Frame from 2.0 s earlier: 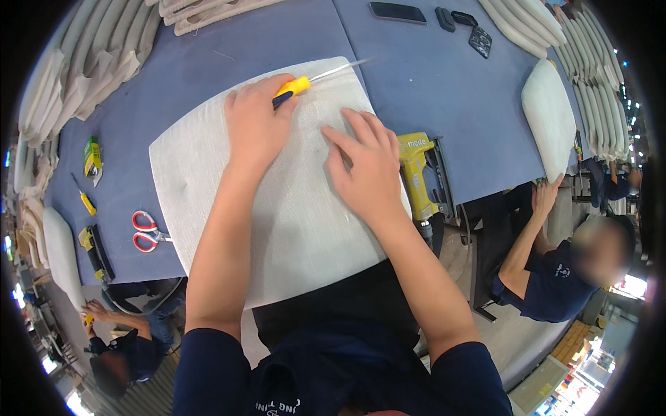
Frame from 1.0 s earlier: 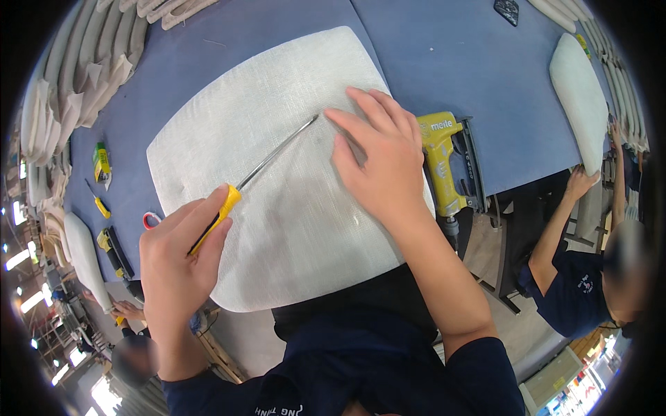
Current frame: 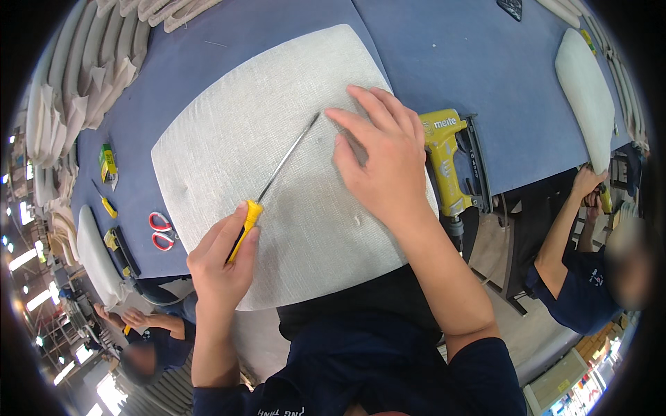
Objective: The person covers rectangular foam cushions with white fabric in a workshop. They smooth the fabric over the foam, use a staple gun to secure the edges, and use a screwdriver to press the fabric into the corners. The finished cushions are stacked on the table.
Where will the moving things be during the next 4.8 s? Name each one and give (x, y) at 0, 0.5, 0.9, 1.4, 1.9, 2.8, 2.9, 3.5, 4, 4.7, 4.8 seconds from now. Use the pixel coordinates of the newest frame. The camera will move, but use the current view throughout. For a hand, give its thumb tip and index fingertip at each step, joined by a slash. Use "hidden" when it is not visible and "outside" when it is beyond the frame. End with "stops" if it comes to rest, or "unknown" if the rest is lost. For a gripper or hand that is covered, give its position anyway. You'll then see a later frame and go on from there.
long yellow-handled screwdriver: (258, 202) (245, 197) (249, 196) (237, 198) (244, 192) (139, 204) (124, 217) (229, 81) (278, 79) (186, 181) (192, 176)
left hand: (251, 230)/(243, 204) (233, 228)/(227, 197) (242, 222)/(235, 196) (238, 228)/(226, 206) (230, 222)/(229, 193) (175, 222)/(159, 191) (156, 222)/(136, 192) (292, 62)/(274, 58) (317, 76)/(297, 74) (191, 167)/(208, 161) (196, 163)/(212, 159)

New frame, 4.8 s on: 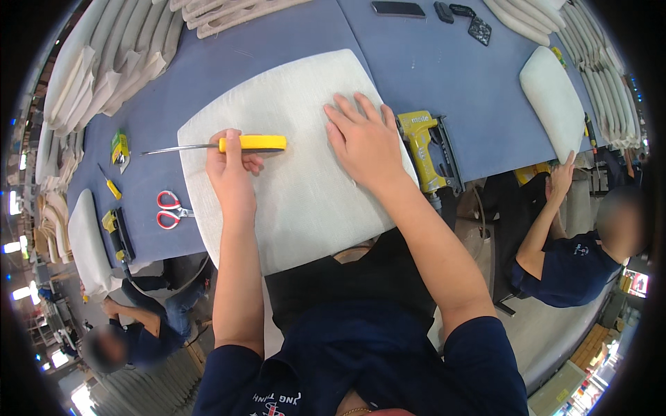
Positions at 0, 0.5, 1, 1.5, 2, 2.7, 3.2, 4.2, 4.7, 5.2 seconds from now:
long yellow-handled screwdriver: (221, 145) (226, 147) (218, 154) (207, 230) (197, 228) (196, 223) (208, 226) (206, 226) (183, 227) (159, 241)
left hand: (229, 132)/(239, 135) (234, 133)/(243, 135) (223, 142)/(233, 141) (209, 252)/(186, 225) (189, 252)/(185, 238) (191, 244)/(184, 229) (191, 243)/(208, 235) (195, 243)/(203, 242) (177, 245)/(194, 242) (176, 247)/(173, 240)
right hand: (333, 127)/(333, 108) (336, 129)/(335, 110) (384, 130)/(375, 135) (308, 157)/(312, 118) (305, 165)/(310, 125) (308, 165)/(310, 127) (307, 163)/(309, 127) (309, 162)/(311, 128) (314, 162)/(315, 130) (325, 178)/(323, 149)

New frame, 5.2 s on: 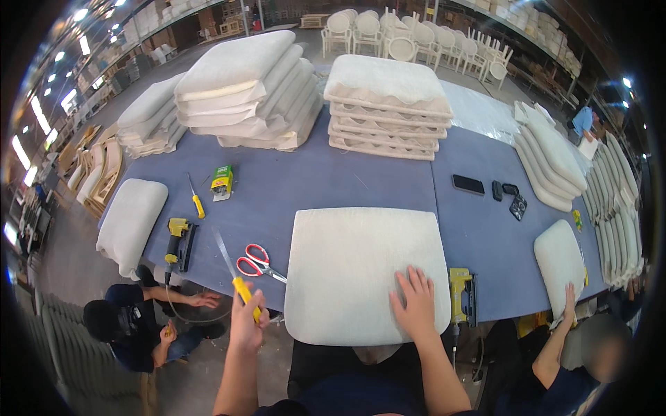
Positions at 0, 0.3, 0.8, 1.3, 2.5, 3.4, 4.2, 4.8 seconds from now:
white fabric-covered cushion: (366, 276) (366, 276) (367, 273) (421, 292) (436, 305) (439, 287) (469, 280) (476, 326)
long yellow-handled screwdriver: (236, 279) (246, 242) (251, 232) stops
left hand: (257, 292)/(252, 286) (252, 255)/(236, 239) (331, 213)/(319, 207) (338, 266)/(329, 285) (409, 127)/(374, 100) (234, 200)/(284, 159) (376, 371)/(381, 263) (379, 381)/(326, 263)
right hand: (392, 295)/(398, 276) (407, 352)/(404, 349) (428, 330)/(443, 317) (534, 245)/(537, 216) (498, 178)/(482, 160) (472, 281)/(476, 208) (441, 378)/(477, 262) (542, 356)/(533, 257)

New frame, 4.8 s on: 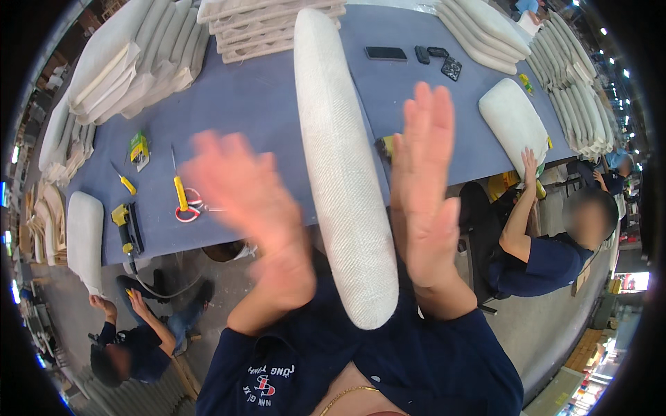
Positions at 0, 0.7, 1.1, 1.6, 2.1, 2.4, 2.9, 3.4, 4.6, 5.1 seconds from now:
white fabric-covered cushion: (343, 172) (355, 154) (347, 150) (356, 152) (334, 157) (382, 148) (401, 149) (401, 141) (335, 188) (289, 133)
left hand: (246, 288)/(170, 167) (242, 41)/(204, 18) (281, 10)/outside (305, 54)/(303, 44) (312, 165)/(312, 141) (385, 149)/(368, 97) (376, 108)/(371, 83) (348, 86)/(351, 83) (208, 212)/(266, 194) (270, 112)/(230, 71)
right hand: (504, 213)/(447, 76) (358, 47)/(379, 23) outside (307, 45)/(291, 21) (402, 287)/(361, 204) (443, 197)/(448, 94) (474, 198)/(464, 118) (469, 204)/(457, 122) (481, 182)/(460, 138) (396, 157)/(374, 151)

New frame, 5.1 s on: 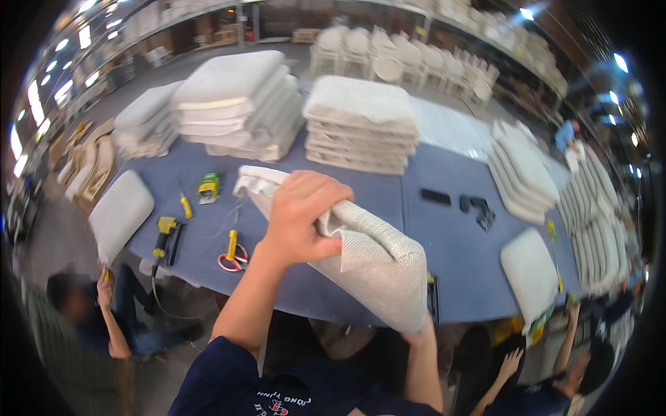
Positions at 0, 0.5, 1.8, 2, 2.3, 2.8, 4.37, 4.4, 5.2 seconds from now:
white fabric-covered cushion: (349, 248) (381, 275) (356, 261) (361, 257) (368, 263) (384, 271) (354, 198) (352, 198) (345, 207)
yellow pneumatic staple gun: (432, 296) (432, 296) (432, 296) (432, 296) (432, 296) (432, 296) (417, 296) (417, 295) (371, 233)
left hand: (356, 236)/(342, 200) (359, 223)/(340, 206) (287, 280)/(277, 255) (293, 279)/(281, 252) (321, 322)/(330, 267) (352, 313)/(370, 254) (343, 183)/(355, 154) (343, 184)/(355, 155) (332, 195)/(363, 169)
right hand: (415, 289)/(400, 281) (401, 337)/(440, 307) (437, 254)/(453, 240) (422, 257)/(468, 246) (336, 293)/(402, 269) (340, 312)/(390, 290) (409, 308)/(420, 281) (409, 308)/(421, 281) (342, 249)/(355, 232)

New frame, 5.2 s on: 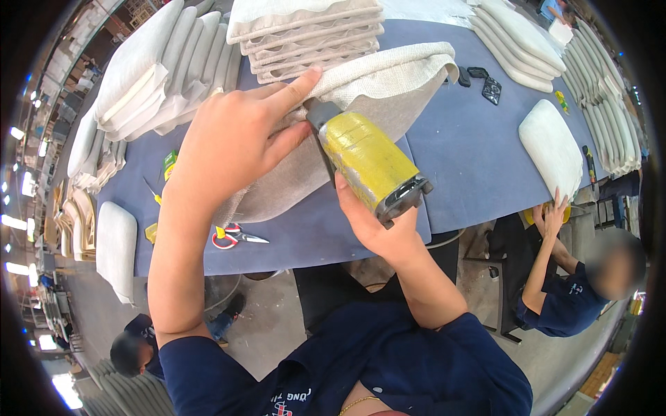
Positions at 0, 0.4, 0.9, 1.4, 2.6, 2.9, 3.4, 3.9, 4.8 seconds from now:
white fabric-covered cushion: (312, 140) (309, 147) (313, 151) (312, 153) (370, 203) (358, 197) (395, 185) (384, 190) (394, 171)
yellow pneumatic staple gun: (364, 161) (364, 168) (372, 179) (371, 182) (419, 280) (417, 280) (439, 270) (460, 253) (454, 231)
left hand: (286, 129)/(318, 73) (287, 135)/(323, 77) (289, 142)/(327, 83) (290, 145)/(327, 85) (313, 193)/(319, 183) (322, 173)/(323, 167) (366, 251)/(380, 157) (398, 130)/(381, 140) (387, 202)/(405, 130)
right hand: (329, 201)/(339, 172) (337, 193)/(337, 169) (331, 216)/(343, 177) (333, 218)/(346, 174) (388, 275)/(394, 248) (389, 274)/(392, 248) (405, 266)/(411, 238) (420, 251)/(429, 227) (413, 234)/(419, 218)

